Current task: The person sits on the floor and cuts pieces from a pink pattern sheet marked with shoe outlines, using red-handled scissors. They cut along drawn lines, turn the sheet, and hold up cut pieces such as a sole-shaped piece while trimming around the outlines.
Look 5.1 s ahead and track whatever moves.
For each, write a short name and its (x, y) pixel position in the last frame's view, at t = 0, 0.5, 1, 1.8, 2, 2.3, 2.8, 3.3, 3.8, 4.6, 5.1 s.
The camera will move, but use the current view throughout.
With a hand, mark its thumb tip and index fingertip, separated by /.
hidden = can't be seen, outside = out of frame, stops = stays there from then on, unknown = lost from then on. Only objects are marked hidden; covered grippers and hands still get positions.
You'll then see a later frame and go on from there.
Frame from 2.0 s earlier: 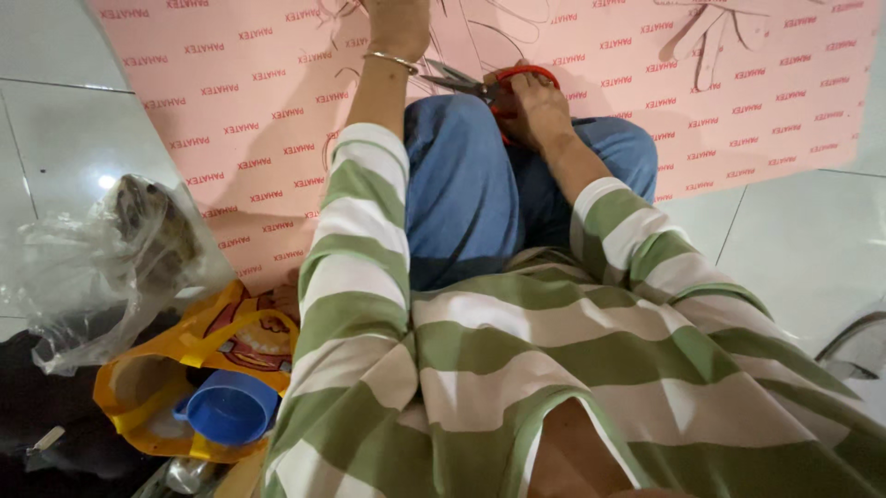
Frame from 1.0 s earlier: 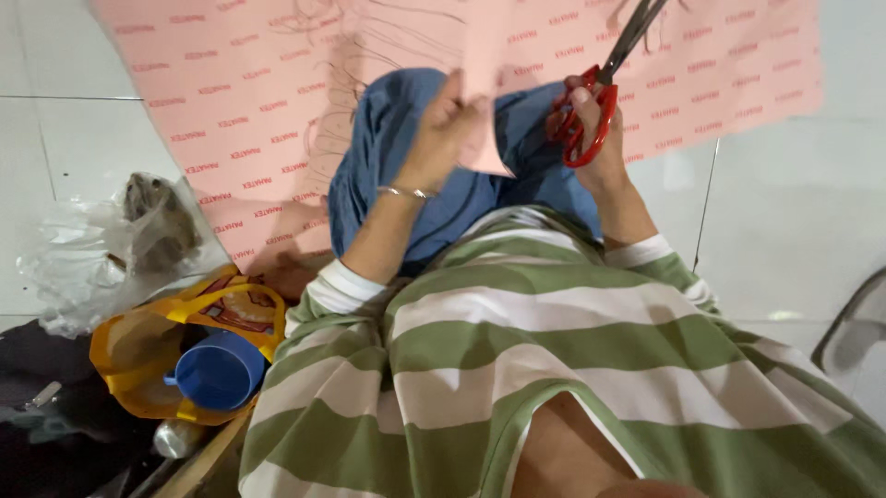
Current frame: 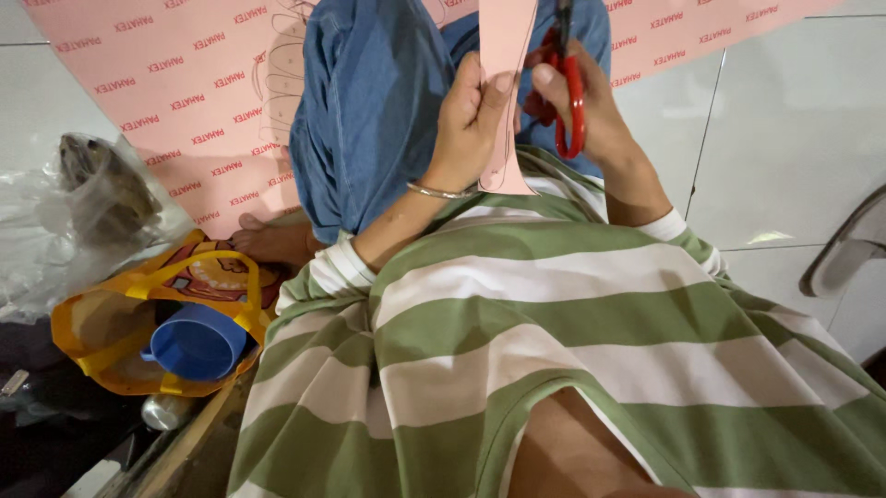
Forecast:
red-handled scissors: (562, 62) (557, 71) (558, 72) (561, 70) (565, 72) (565, 72) (577, 72) (581, 71) (601, 74) (630, 113) (637, 97)
narrow pink sole-shaped piece: (505, 76) (504, 92) (505, 96) (513, 97) (515, 96) (517, 96) (507, 97) (487, 96) (499, 94) (484, 104) (469, 102)
left hand: (507, 75)/(511, 76) (508, 90)/(510, 88) (508, 94)/(512, 89) (517, 101)/(518, 102) (518, 103)/(520, 102) (519, 103)/(522, 103) (509, 103)/(512, 101) (493, 104)/(488, 103) (488, 126)/(481, 123) (451, 139)/(430, 138) (433, 132)/(425, 130)
right hand: (542, 68)/(534, 58) (538, 70)/(529, 69) (560, 65)/(538, 91) (565, 55)/(540, 82) (568, 57)/(547, 89) (567, 56)/(549, 91) (576, 53)/(561, 94) (581, 61)/(554, 83) (616, 85)/(571, 96) (634, 141)/(613, 146) (646, 118)/(625, 143)

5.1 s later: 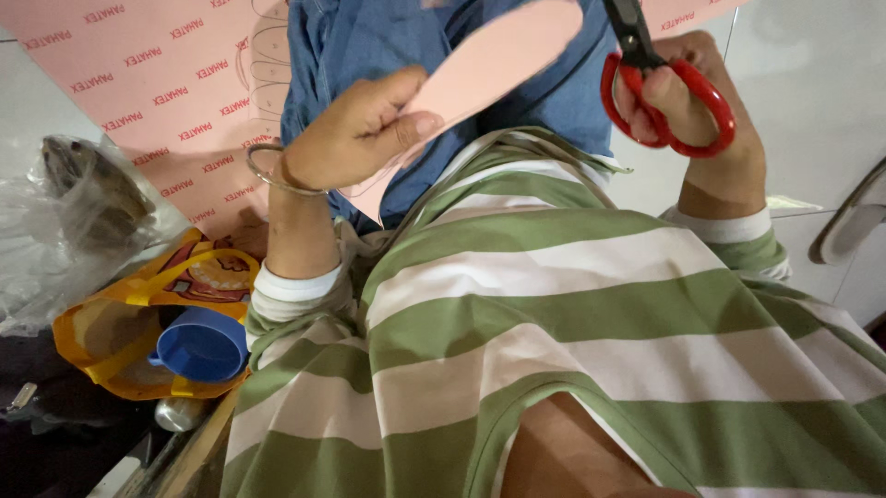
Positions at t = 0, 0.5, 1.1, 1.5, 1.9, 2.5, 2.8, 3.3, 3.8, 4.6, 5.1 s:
red-handled scissors: (647, 69) (614, 63) (564, 83) (539, 95) (544, 101) (555, 94) (560, 97) (551, 98) (572, 97) (560, 98) (559, 102)
narrow pink sole-shaped piece: (468, 83) (505, 44) (464, 16) (354, 43) (338, 56) (335, 76) (336, 78) (357, 50) (475, 27) (512, 21) (513, 25)
left hand: (431, 117)/(423, 115) (494, 31)/(467, 1) (478, 23)/(447, 1) (495, 22)/(489, 30) (506, 27)/(505, 42) (514, 38)/(506, 34) (517, 44)/(500, 37) (528, 34)/(531, 17) (531, 43)/(527, 44) (509, 29)/(497, 30) (523, 34)/(509, 51)
right hand: (657, 92)/(633, 118) (570, 98)/(557, 82) (545, 146)/(515, 72) (521, 160)/(507, 81) (524, 146)/(515, 97) (554, 131)/(526, 106) (553, 131)/(538, 111) (539, 129)/(528, 115) (560, 134)/(563, 125) (540, 135)/(534, 122) (548, 145)/(529, 117)

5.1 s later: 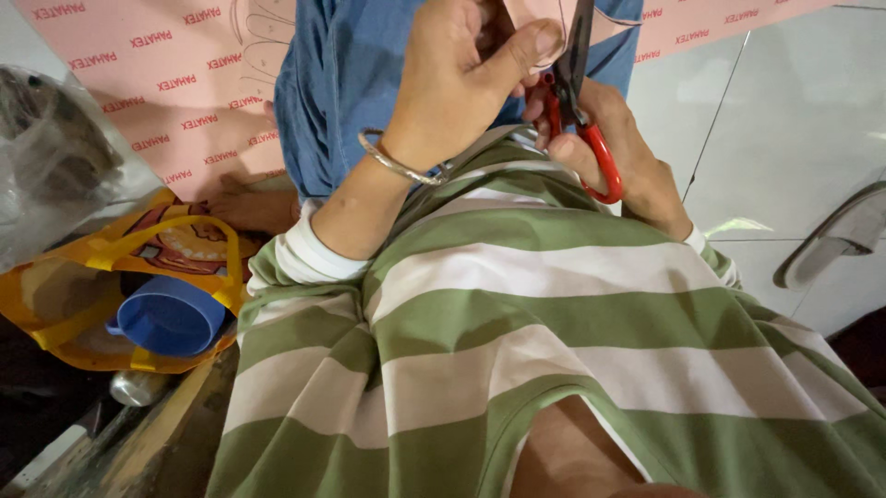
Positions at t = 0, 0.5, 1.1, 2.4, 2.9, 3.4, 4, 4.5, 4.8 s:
red-handled scissors: (573, 104) (569, 109) (572, 107) (585, 131) (586, 122) (592, 136) (586, 121) (589, 144) (585, 127)
narrow pink sole-shaped piece: (540, 17) (532, 18) (551, 25) (545, 38) (546, 43) (544, 46) (543, 48) (544, 49) (538, 54)
left hand: (549, 29)/(531, 44) (546, 35)/(527, 40) (559, 43)/(540, 49) (554, 42)/(549, 56) (546, 38)/(545, 39) (547, 41)/(547, 33) (548, 43)/(548, 34) (544, 40)/(542, 29) (524, 17)/(528, 18)
right hand: (560, 148)/(538, 115) (562, 145)/(552, 138) (565, 141)/(538, 115) (548, 125)/(541, 134) (530, 140)/(530, 125) (544, 127)/(550, 145) (536, 134)/(535, 130) (544, 128)/(545, 143) (529, 133)/(531, 119)

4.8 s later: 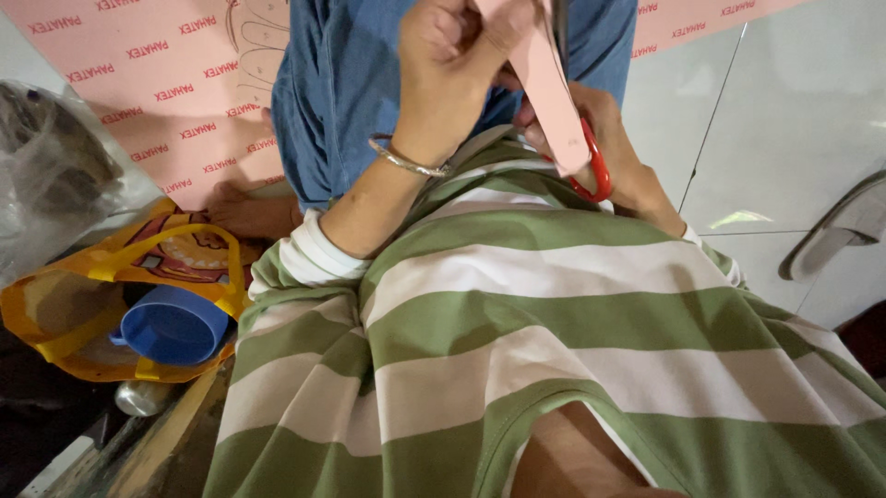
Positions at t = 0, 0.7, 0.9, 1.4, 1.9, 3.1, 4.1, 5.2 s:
red-handled scissors: (584, 125) (597, 152) (599, 77) (702, 57) (775, 58) (689, 20) (621, 35) (648, 41)
narrow pink sole-shaped piece: (534, 53) (549, 61) (543, 49) (556, 57) outside (514, 13) outside outside
left hand: (519, 15)/(523, 16) (547, 41)/(544, 32) (518, 25)/(524, 14) (537, 71)/(541, 58) outside/(450, 11) (552, 13)/outside (541, 14)/outside (541, 7)/(543, 7)
right hand: (528, 132)/(529, 118) (537, 112)/(541, 125) (574, 68)/(556, 83) outside/(634, 10) outside outside (548, 66)/(558, 39) (602, 44)/(593, 20)

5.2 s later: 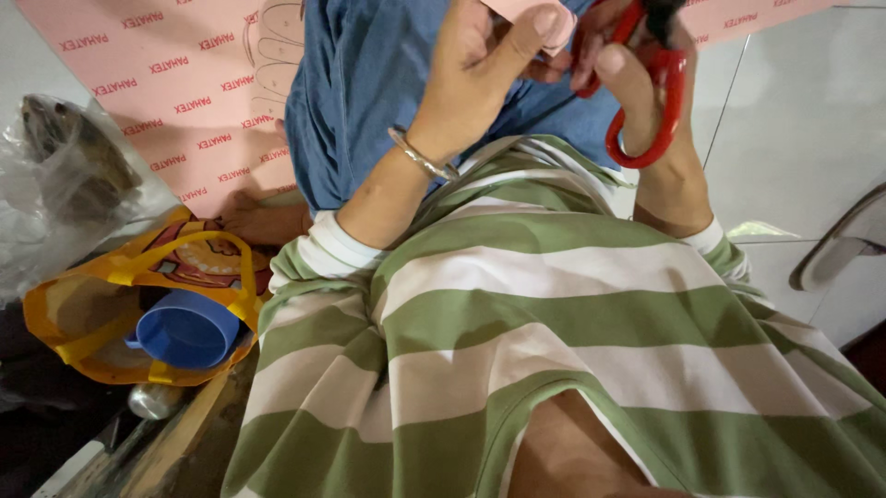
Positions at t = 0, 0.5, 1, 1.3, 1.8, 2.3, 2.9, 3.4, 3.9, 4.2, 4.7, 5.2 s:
red-handled scissors: (651, 53) (577, 89) (662, 54) (646, 59) (600, 59) (587, 66) (590, 66) (605, 69) (656, 65) (652, 65) (699, 48) (601, 75)
narrow pink sole-shaped piece: (523, 14) (527, 17) (580, 16) (475, 42) (515, 101) (516, 107) (523, 109) (510, 112) (480, 112) (499, 139) (583, 4) (525, 23)
left hand: (546, 21)/(548, 21) (532, 12)/(527, 26) (571, 86)/(567, 71) (546, 61)/(545, 10) (536, 17)/(534, 22) (544, 25)/(537, 33) (551, 29)/(547, 35) (546, 32)/(528, 46) (533, 51)/(536, 44) (556, 93)/(569, 70) outside outside
right hand: (605, 55)/(596, 33) (557, 125)/(542, 91) (606, 37)/(615, 25) (595, 63)/(608, 53) (576, 96)/(567, 64) (567, 98)/(565, 74) (586, 97)/(568, 82) (606, 89)/(584, 92) (649, 77)/(629, 88) (609, 66)/(616, 65) (678, 24)/(666, 29) (567, 89)/(560, 93)

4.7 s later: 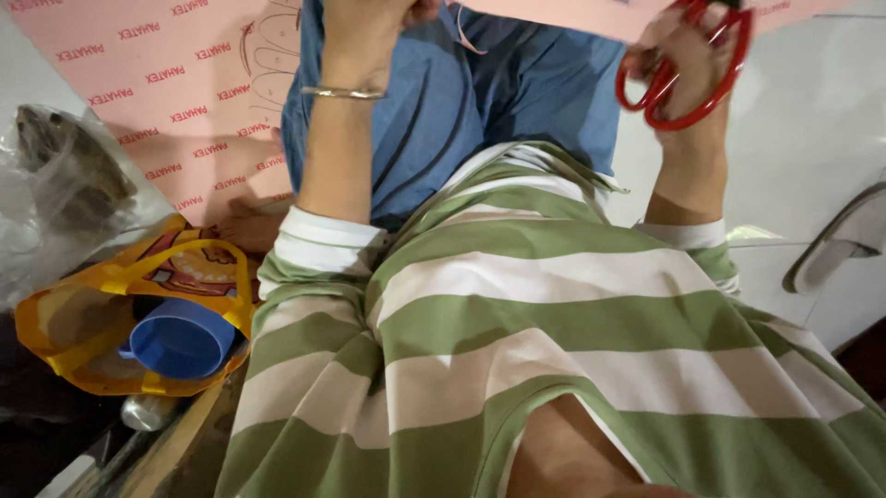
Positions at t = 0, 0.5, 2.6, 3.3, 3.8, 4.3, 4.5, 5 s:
red-handled scissors: (688, 55) (593, 82) (715, 59) (633, 141) (627, 142) (729, 103) (722, 125) (642, 211)
narrow pink sole-shaped piece: (574, 14) (518, 32) hidden hidden hidden hidden hidden hidden
wide pink piece with drawn outlines: hidden hidden hidden hidden hidden hidden (561, 68) (546, 176)
right hand: (667, 33)/(656, 37) (560, 97)/(554, 100) (687, 60)/(729, 43) (628, 132)/(662, 124) (642, 124)/(679, 117) (705, 98)/(709, 89) (713, 128)/(701, 101) (592, 185)/(593, 165)

